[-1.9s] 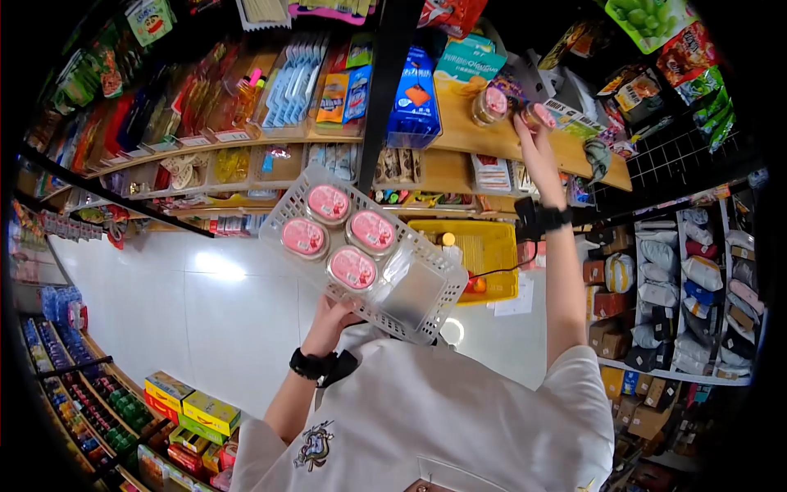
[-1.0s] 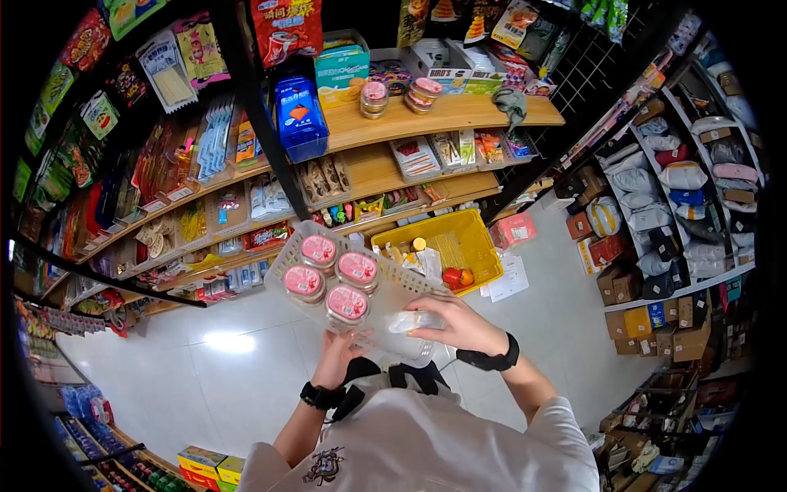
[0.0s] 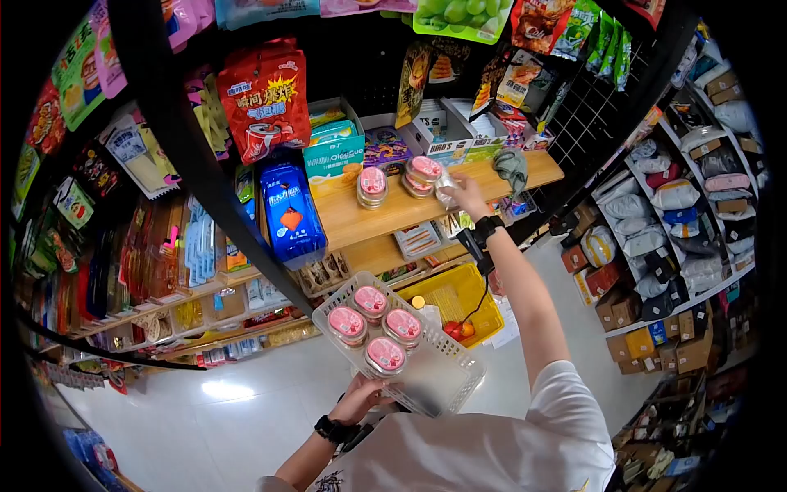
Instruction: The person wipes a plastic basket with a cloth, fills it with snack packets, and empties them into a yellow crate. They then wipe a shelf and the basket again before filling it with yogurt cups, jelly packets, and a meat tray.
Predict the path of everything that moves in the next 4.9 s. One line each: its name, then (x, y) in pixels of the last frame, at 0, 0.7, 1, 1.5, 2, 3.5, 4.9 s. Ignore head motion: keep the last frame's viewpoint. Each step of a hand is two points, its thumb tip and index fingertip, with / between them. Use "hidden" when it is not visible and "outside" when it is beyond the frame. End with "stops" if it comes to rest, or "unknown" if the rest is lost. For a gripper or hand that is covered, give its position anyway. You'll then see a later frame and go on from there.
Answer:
translucent white plastic basket: (400, 344) (408, 325) (443, 332) (475, 363) (444, 380) (353, 353) (426, 364)
stack of pink-lidded cups: (402, 327) (408, 306) (437, 308) (472, 342) (444, 357) (491, 202) (466, 165)
stack of pink-lidded cups: (385, 357) (399, 337) (432, 338) (473, 375) (450, 395) (357, 360) (453, 373)
stack of pink-lidded cups: (370, 304) (374, 286) (410, 292) (442, 330) (405, 352) (299, 324) (412, 332)
stack of pink-lidded cups: (347, 325) (355, 310) (393, 317) (428, 359) (395, 387) (293, 359) (390, 362)
left hand: (383, 379)/(390, 369) (400, 359)/(402, 349) (432, 361)/(433, 353) (481, 394)/(465, 380) (461, 411)/(445, 396) (351, 389)/(353, 371) (448, 398)/(429, 381)
right hand: (441, 189)/(447, 179) (459, 191)/(453, 176) (643, 405)/(631, 408) (661, 424)/(649, 429) (539, 389)/(519, 394) (502, 199)/(488, 194) (451, 383)/(454, 345)

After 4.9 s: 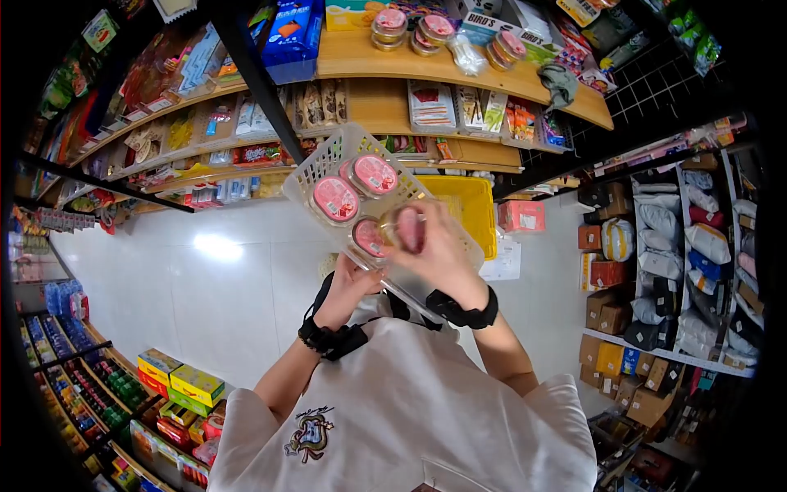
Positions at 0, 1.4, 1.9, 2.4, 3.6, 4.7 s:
translucent white plastic basket: (375, 221) (294, 161) (289, 165) (292, 164) (386, 227) (416, 200)
stack of pink-lidded cups: (393, 232) (280, 159) (332, 29) (335, 31) stops
stack of pink-lidded cups: (373, 176) (309, 126) (289, 117) (293, 116) (377, 152) (412, 155)
stack of pink-lidded cups: (334, 200) (272, 130) (259, 132) (263, 131) (345, 178) (382, 152)
left hand: (383, 272)/(373, 246) (266, 200)/(280, 183) (256, 197)/(271, 190) (261, 195)/(275, 190) (366, 262)/(365, 240) (391, 230)/(392, 214)
right hand: (389, 250)/(412, 205) (280, 154)/(279, 141) (325, 15)/(333, 16) (327, 19)/(363, 10) (380, 184)/(363, 150) (404, 179)/(410, 143)

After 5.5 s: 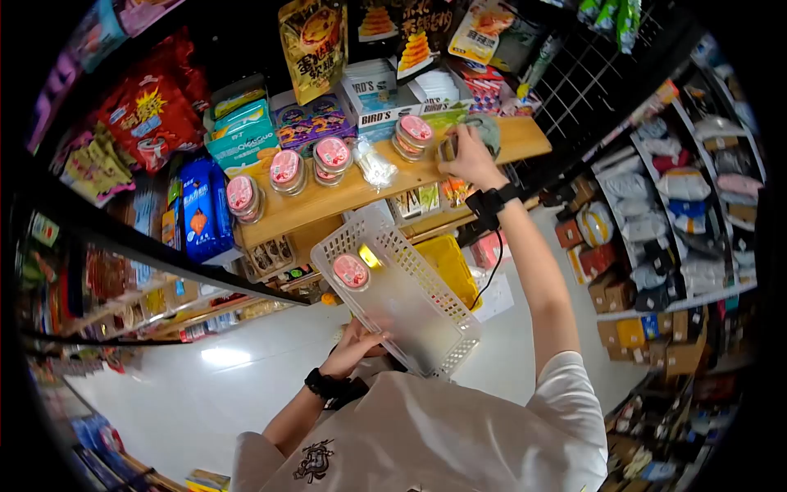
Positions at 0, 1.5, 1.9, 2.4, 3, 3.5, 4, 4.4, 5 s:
translucent white plastic basket: (393, 295) (393, 312) (399, 310) (458, 282) (441, 306) (426, 297) (426, 315) (391, 358) (355, 373)
gray-green cloth: (484, 132) (484, 132) (484, 132) (484, 132) (484, 132) (476, 137) (437, 283) (378, 330) (444, 434)
stack of pink-lidded cups: (350, 273) (353, 283) (365, 273) (447, 271) (522, 128) (517, 123) stops
left hand: (383, 335)/(380, 314) (385, 340)/(377, 322) (385, 351)/(377, 324) (461, 328)/(443, 303) (445, 338)/(428, 332) (435, 333)/(414, 325) (436, 358)/(379, 325) (389, 399)/(342, 351) (362, 435)/(321, 386)
right hand: (442, 168)/(453, 136) (371, 287)/(370, 257) (368, 282)/(373, 260) (450, 282)/(439, 258) (524, 120)/(517, 123) (485, 155)/(483, 136) (454, 290)/(450, 264) (376, 370)/(356, 351) (477, 443)/(472, 428)

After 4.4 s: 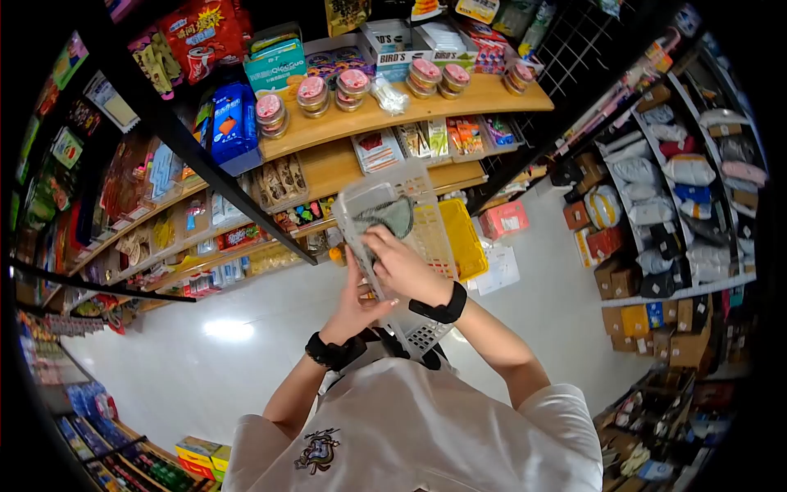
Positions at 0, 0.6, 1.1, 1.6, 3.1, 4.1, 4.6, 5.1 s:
translucent white plastic basket: (396, 256) (359, 242) (356, 349) (207, 429) (271, 369) (291, 260) (294, 202) (311, 219)
gray-green cloth: (385, 221) (449, 343) (560, 378) (537, 420) (296, 411) (308, 307) (323, 162) (305, 202)
left hand: (391, 302)/(347, 247) (359, 330)/(322, 260) (351, 411)/(312, 378) (208, 446)/(195, 471) (277, 403)/(244, 376) (297, 318)/(255, 282) (294, 264)/(267, 219) (285, 269)/(281, 220)
right hand: (380, 264)/(361, 239) (485, 352)/(479, 331) (575, 386)/(581, 374) (546, 429)/(553, 418) (306, 425)/(303, 411) (314, 328)/(309, 312) (319, 169)/(323, 155) (299, 205)/(294, 204)

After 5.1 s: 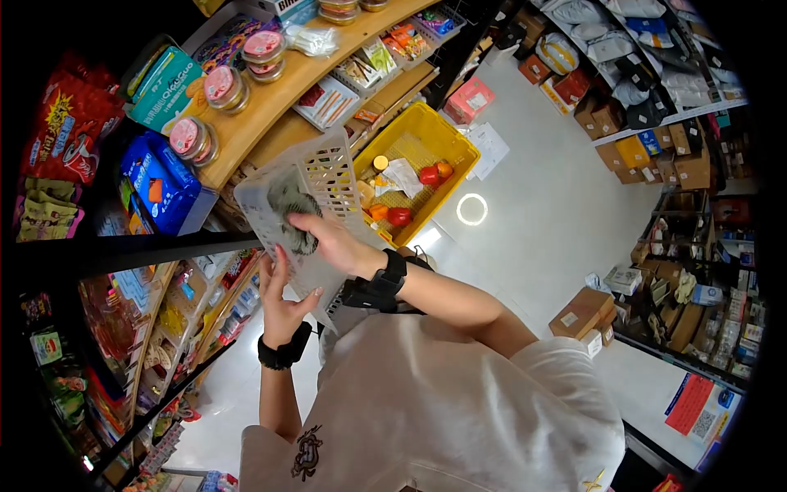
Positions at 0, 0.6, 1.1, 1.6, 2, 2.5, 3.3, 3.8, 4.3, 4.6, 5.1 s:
translucent white plastic basket: (307, 221) (353, 251) (366, 349) (450, 338) (370, 340) (307, 327) (315, 276) (337, 270) (443, 316) (478, 293) (431, 301)
gray-green cloth: (293, 212) (353, 184) (418, 358) (402, 297) (425, 353) (270, 249) (307, 286) (417, 219) (473, 215) (508, 204) (473, 244)
left hand: (315, 288)/(278, 245) (371, 310)/(307, 295) (397, 388)/(346, 400) (445, 371)/(384, 374) (391, 383)/(321, 397) (311, 359)/(252, 332) (328, 344)/(311, 328) (336, 333)/(316, 303) (434, 367)/(437, 356) (455, 340)/(451, 327) (416, 367)/(385, 347)
right hand: (290, 222)/(281, 220) (374, 218)/(356, 199) (437, 351)/(425, 357) (437, 307)/(412, 298) (449, 361)/(423, 369) (306, 267)/(281, 264) (319, 309)/(305, 266) (421, 275)/(403, 234) (488, 236)/(460, 212) (524, 220)/(502, 216) (478, 278)/(455, 270)

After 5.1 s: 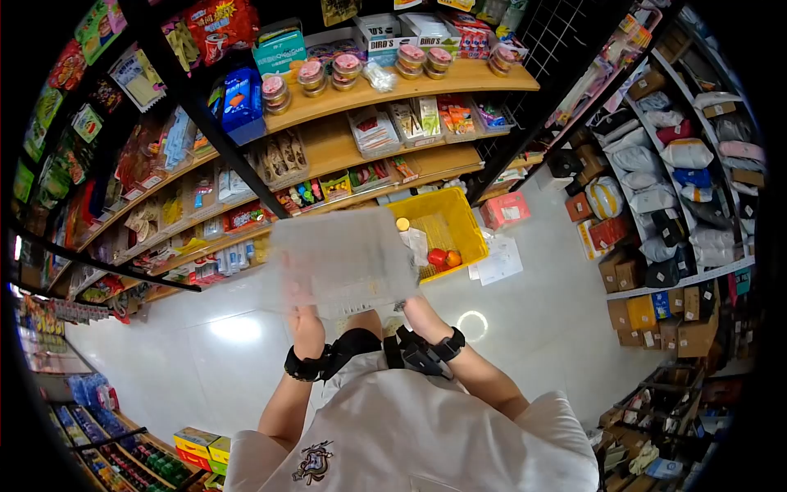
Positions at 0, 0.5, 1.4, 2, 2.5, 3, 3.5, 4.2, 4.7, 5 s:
translucent white plastic basket: (344, 261) (237, 243) (250, 226) (369, 215) (387, 223) (379, 203) (381, 216) (323, 216) (394, 192) (403, 188)
gray-green cloth: (404, 240) (360, 253) (338, 255) (383, 193) (366, 113) (420, 154) (417, 153) (443, 222) (461, 73) (461, 73)
left hand: (298, 288)/(289, 261) (207, 265)/(205, 239) (219, 218)/(230, 199) (354, 190)/(360, 170) (379, 208)/(392, 198) (360, 188)/(369, 177) (353, 203)/(359, 185) (286, 218)/(301, 206) (361, 202)/(372, 204) (371, 197)/(379, 205)
right hand: (394, 276)/(384, 270) (348, 261)/(342, 248) (335, 266)/(311, 262) (388, 175)/(365, 179) (406, 115)/(381, 117) (432, 160)/(412, 163) (420, 174)/(393, 184) (446, 207)/(442, 198) (484, 51)/(485, 56) (490, 61)/(504, 44)

